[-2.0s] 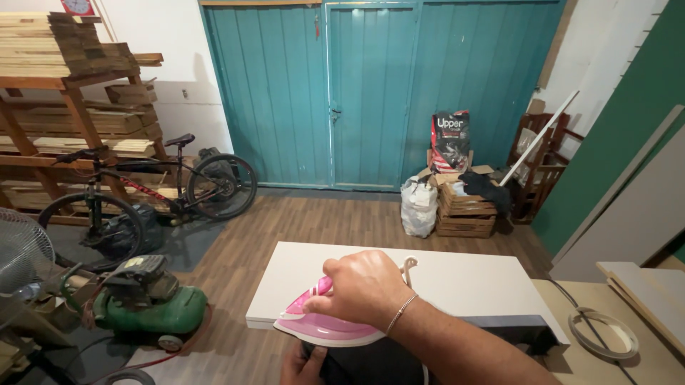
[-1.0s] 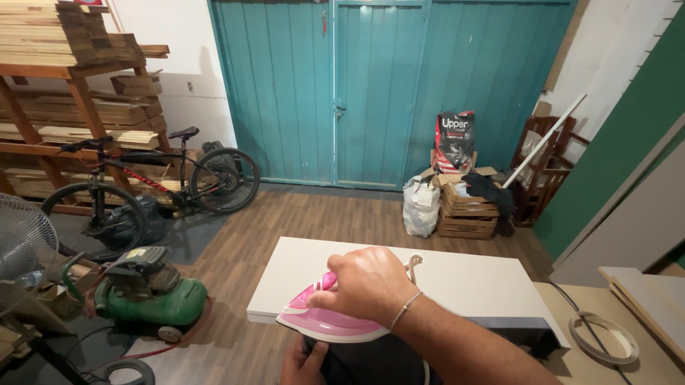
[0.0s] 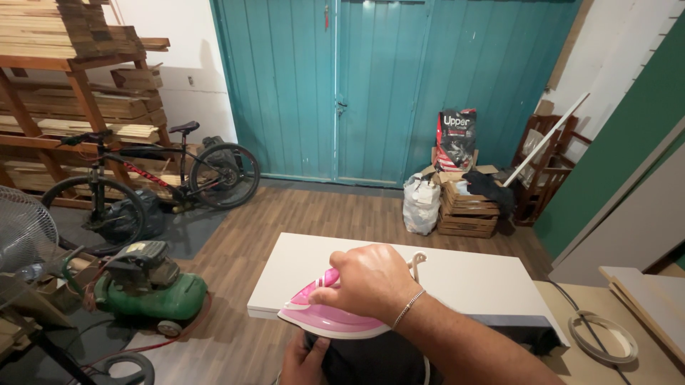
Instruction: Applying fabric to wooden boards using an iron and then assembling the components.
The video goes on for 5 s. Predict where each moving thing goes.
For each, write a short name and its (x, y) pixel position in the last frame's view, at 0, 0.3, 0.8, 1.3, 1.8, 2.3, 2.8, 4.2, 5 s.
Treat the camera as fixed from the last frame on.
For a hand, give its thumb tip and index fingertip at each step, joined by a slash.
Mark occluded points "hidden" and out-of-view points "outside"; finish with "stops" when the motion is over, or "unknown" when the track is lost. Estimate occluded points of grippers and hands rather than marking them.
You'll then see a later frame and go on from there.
pink and white clothes iron: (340, 312) (340, 312) (340, 312) (368, 306) (406, 305) (353, 309) (471, 307) (520, 308) (521, 313)
left hand: (326, 336)/(328, 320) (326, 335)/(327, 317) (325, 335)/(325, 316) (327, 337)/(327, 319) (327, 335)/(328, 319) (325, 336)/(324, 315) (322, 336)/(323, 320) (383, 343)/(372, 281) (334, 343)/(319, 328)
right hand: (308, 298)/(346, 281) (307, 297)/(346, 281) (308, 297)/(344, 280) (331, 291)/(369, 285) (376, 295)/(408, 280) (323, 297)/(361, 283) (449, 293)/(488, 285) (496, 294)/(517, 279) (500, 295)/(518, 280)

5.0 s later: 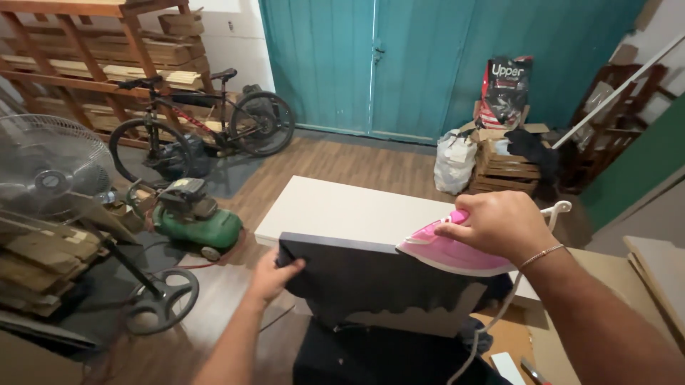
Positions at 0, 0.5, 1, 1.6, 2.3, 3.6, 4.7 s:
pink and white clothes iron: (460, 248) (365, 241) (283, 233) (361, 242) (402, 241) (477, 251) (476, 255)
left hand: (309, 263)/(300, 251) (307, 267)/(308, 255) (304, 267)/(305, 263) (306, 268)/(306, 257) (305, 266)/(305, 255) (375, 316)/(374, 291) (552, 285)/(605, 288)
right hand: (442, 230)/(467, 220) (343, 227)/(375, 217) (253, 222)/(296, 216) (337, 233)/(377, 224) (375, 215)/(412, 229) (458, 221)/(497, 238) (461, 222)/(498, 240)

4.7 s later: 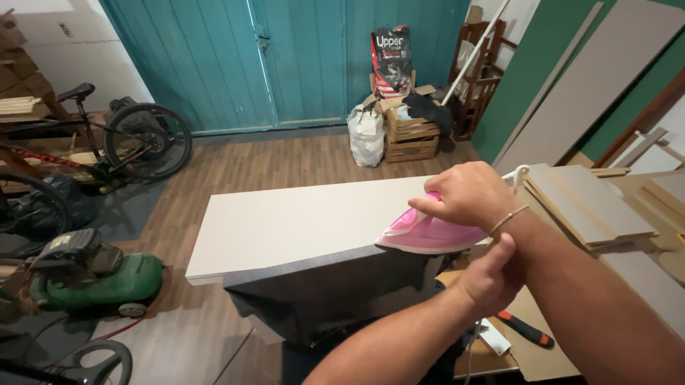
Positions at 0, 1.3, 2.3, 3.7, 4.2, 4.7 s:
pink and white clothes iron: (433, 228) (437, 222) (435, 222) (435, 222) (422, 227) (376, 238)
left hand: (505, 235)/(540, 223) (324, 271)/(308, 256) (326, 272)/(309, 252) (314, 254)/(308, 240) (256, 286)/(249, 276) (268, 289)/(266, 282)
right hand: (412, 201)/(447, 208) (417, 206)/(446, 200) (414, 201)/(443, 200) (413, 202)/(442, 200) (397, 206)/(436, 209) (346, 223)/(388, 216)

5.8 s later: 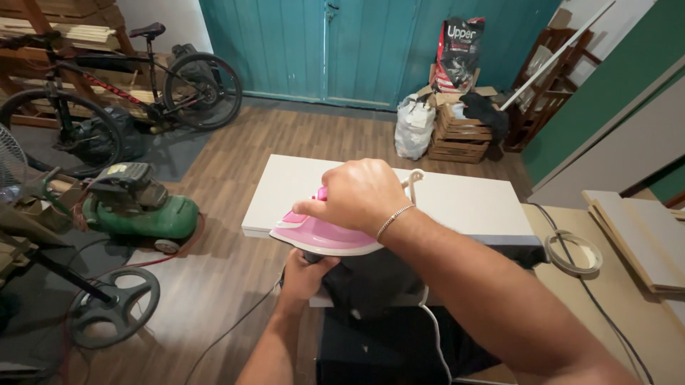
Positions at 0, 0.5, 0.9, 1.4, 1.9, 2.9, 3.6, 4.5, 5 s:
pink and white clothes iron: (329, 229) (329, 230) (330, 228) (331, 226) (331, 227) (329, 226) (332, 229) (414, 238) (502, 240)
left hand: (338, 258)/(331, 250) (335, 255)/(335, 241) (335, 255)/(333, 243) (335, 253)/(335, 244) (333, 254)/(334, 244) (329, 254)/(321, 238) (341, 250)/(315, 205) (338, 252)/(334, 246) (339, 254)/(330, 254)
right hand: (294, 208)/(332, 199) (295, 210)/(334, 202) (298, 208)/(335, 203) (297, 207)/(335, 202) (297, 207)/(335, 203) (298, 207)/(334, 198) (299, 209)/(336, 201) (381, 227)/(426, 219) (476, 225)/(515, 227)

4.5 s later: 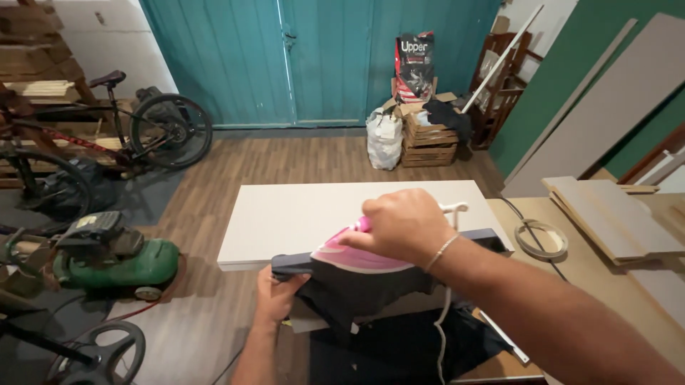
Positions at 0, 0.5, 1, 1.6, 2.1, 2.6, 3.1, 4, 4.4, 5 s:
pink and white clothes iron: (369, 248) (452, 237) (479, 232) (368, 250) (289, 262) (374, 251) (474, 237) (593, 228) (608, 286) (597, 212)
left hand: (309, 273)/(304, 267) (310, 274)/(301, 275) (310, 273)/(303, 270) (315, 272)/(304, 269) (302, 274)/(293, 258) (310, 276)/(306, 270) (307, 279)/(300, 276) (307, 280)/(299, 278) (301, 281)/(287, 283) (300, 286)/(294, 282)
right hand: (336, 243)/(379, 228) (426, 228)/(462, 224) (462, 225)/(500, 216) (344, 242)/(379, 226) (252, 250)/(294, 234) (342, 244)/(386, 232) (452, 226)/(495, 220) (661, 195)/(628, 204) outside (674, 177)/(633, 218)

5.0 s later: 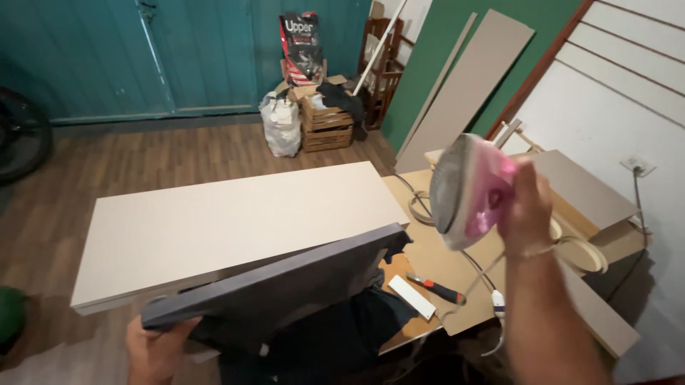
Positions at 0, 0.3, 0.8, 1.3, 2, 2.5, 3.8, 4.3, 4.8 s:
pink and white clothes iron: (473, 192) (392, 222) (372, 231) (302, 251) (198, 282) (179, 291) (360, 221) stops
right hand: (524, 157)/(499, 194) (371, 195)/(404, 208) (347, 215)/(378, 208) (257, 236)/(301, 228) (117, 279)/(195, 245) (94, 290)/(177, 250) (330, 212)/(372, 205) (336, 192)/(370, 200) (334, 190)/(365, 196)

